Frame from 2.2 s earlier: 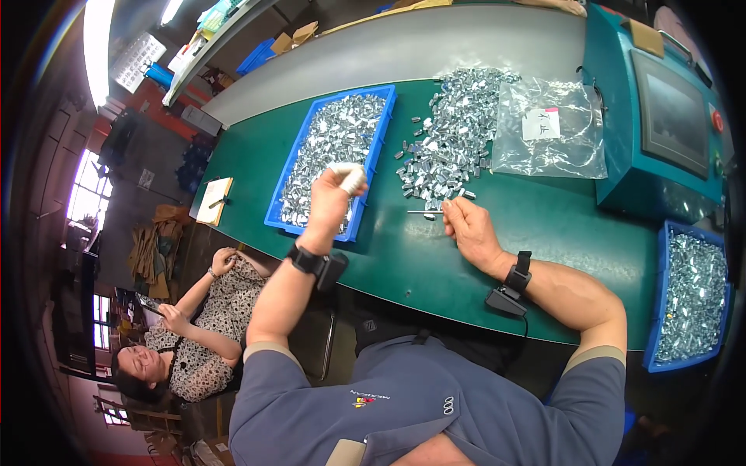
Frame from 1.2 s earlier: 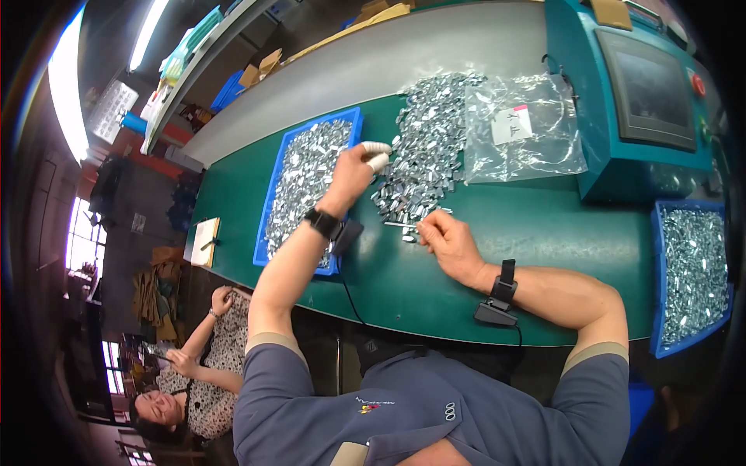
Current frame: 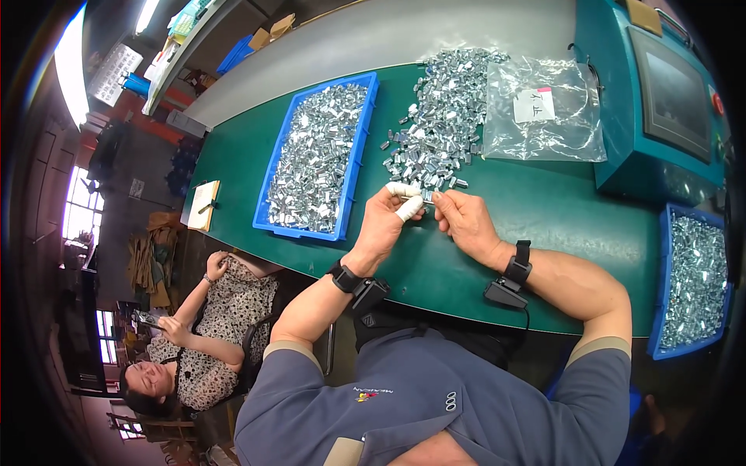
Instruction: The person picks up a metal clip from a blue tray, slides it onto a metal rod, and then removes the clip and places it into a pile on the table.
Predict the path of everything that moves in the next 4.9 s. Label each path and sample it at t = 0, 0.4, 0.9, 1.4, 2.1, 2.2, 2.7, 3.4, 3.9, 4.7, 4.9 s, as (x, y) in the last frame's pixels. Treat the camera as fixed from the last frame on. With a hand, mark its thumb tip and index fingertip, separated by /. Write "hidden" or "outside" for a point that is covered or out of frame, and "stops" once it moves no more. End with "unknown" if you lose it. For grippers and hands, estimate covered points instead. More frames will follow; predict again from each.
thin metal rod: (429, 203) (425, 191) (422, 192) (420, 189) (423, 199) (427, 198) (422, 193) (416, 194) (417, 192) (421, 193) (423, 199)
small metal clip: (425, 197) (369, 171) hidden hidden hidden hidden hidden hidden hidden hidden hidden
small metal clip: (385, 146) (385, 146) (385, 146) (400, 169) (420, 196) (400, 184) (335, 150) hidden hidden hidden hidden
small metal clip: hidden hidden hidden hidden hidden hidden hidden (390, 142) (385, 145) (412, 187) (420, 196)
left hand: (419, 199)/(417, 193) (371, 168)/(367, 165) (381, 144)/(379, 132) (396, 168)/(399, 161) (412, 195)/(412, 187) unknown

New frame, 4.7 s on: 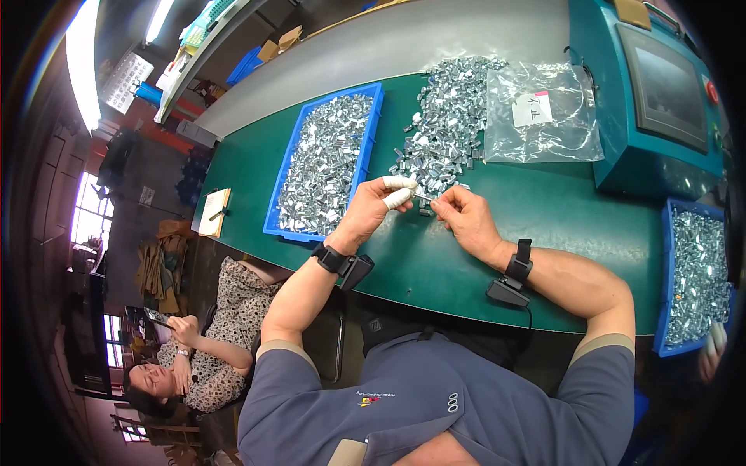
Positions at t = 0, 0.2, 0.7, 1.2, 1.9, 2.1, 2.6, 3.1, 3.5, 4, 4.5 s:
small metal clip: hidden hidden hidden hidden (406, 188) (409, 191) (417, 196) (429, 196) hidden hidden hidden
left hand: (408, 192)/(414, 185) (416, 199)/(422, 192) (405, 186)/(410, 184) (375, 139)/(377, 125) (403, 192)/(403, 183) (404, 193)/(404, 185) (412, 202)/(413, 193) (424, 201)/(425, 192) (356, 136)/(354, 132) (404, 130)/(404, 119) (404, 167)/(406, 162)

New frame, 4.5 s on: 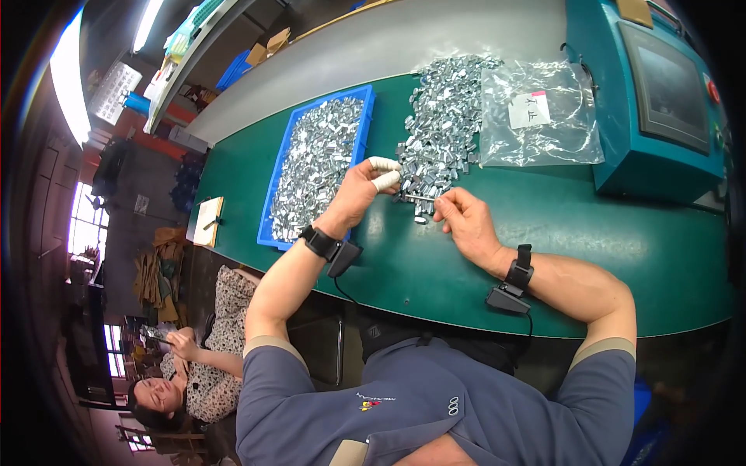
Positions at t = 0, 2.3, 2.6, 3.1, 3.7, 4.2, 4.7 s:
small metal clip: hidden hidden (401, 135) (409, 195) (425, 209) (422, 211) (368, 166)
left hand: (397, 175)/(399, 169) (391, 133)/(392, 118) (399, 140)/(398, 134) (404, 202)/(407, 189) (422, 217)/(425, 206) (417, 217)/(421, 205) (366, 171)/(365, 163)
right hand: (438, 200)/(436, 209) (437, 197)/(437, 221) (436, 198)/(434, 220) (438, 198)/(437, 218) (431, 205)/(434, 228) (432, 206)/(435, 218) (440, 196)/(441, 220)

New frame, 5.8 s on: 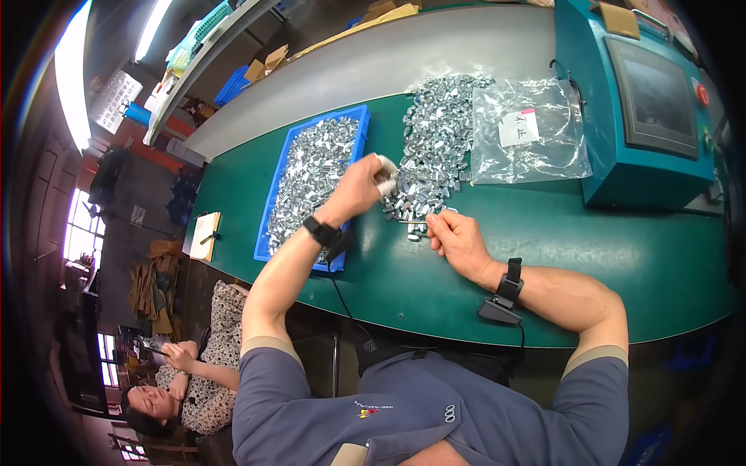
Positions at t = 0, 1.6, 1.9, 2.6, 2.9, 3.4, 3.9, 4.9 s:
small metal clip: (395, 177) (375, 190) hidden hidden hidden hidden hidden hidden
small metal clip: hidden hidden hidden (383, 183) (400, 209) (417, 219) (345, 175) hidden
left hand: (394, 184)/(392, 174) (372, 195)/(374, 185) (337, 170)/(336, 153) (379, 191)/(382, 180) (396, 209)/(396, 200) (412, 221)/(411, 212) (347, 177)/(344, 172) (378, 207)/(379, 198)

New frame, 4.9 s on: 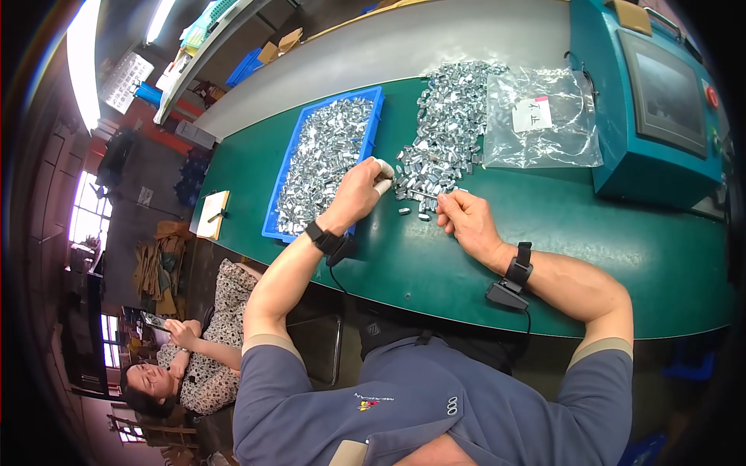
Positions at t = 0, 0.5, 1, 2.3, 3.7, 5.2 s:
small metal clip: (393, 179) (411, 198) (425, 204) hidden hidden hidden
small metal clip: hidden hidden hidden (396, 172) (426, 203) hidden
left hand: (389, 187)/(390, 178) (405, 202)/(410, 193) (419, 209)/(421, 197) (393, 175)/(395, 168) (421, 209)/(422, 198) (408, 190)/(411, 183)

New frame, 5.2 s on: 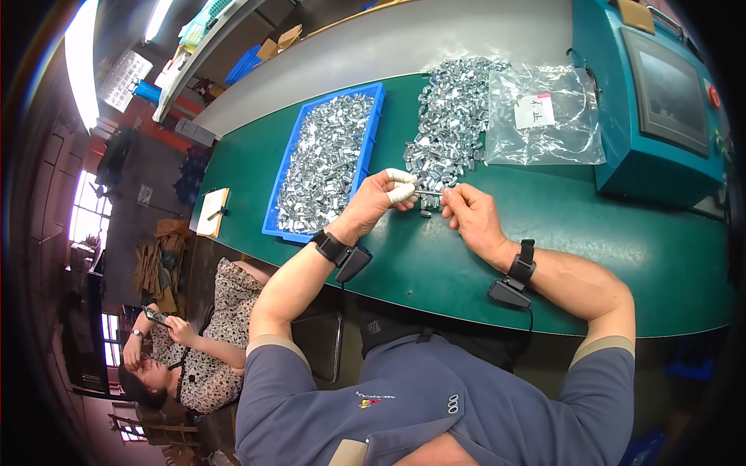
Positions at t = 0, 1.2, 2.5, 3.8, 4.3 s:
small metal clip: (415, 188) (428, 197) hidden hidden hidden
small metal clip: hidden hidden (399, 184) (429, 194) hidden
left hand: (411, 187)/(413, 180) (416, 191)/(417, 185) (398, 190)/(398, 181) (419, 192)/(417, 178) (359, 150)/(354, 136)

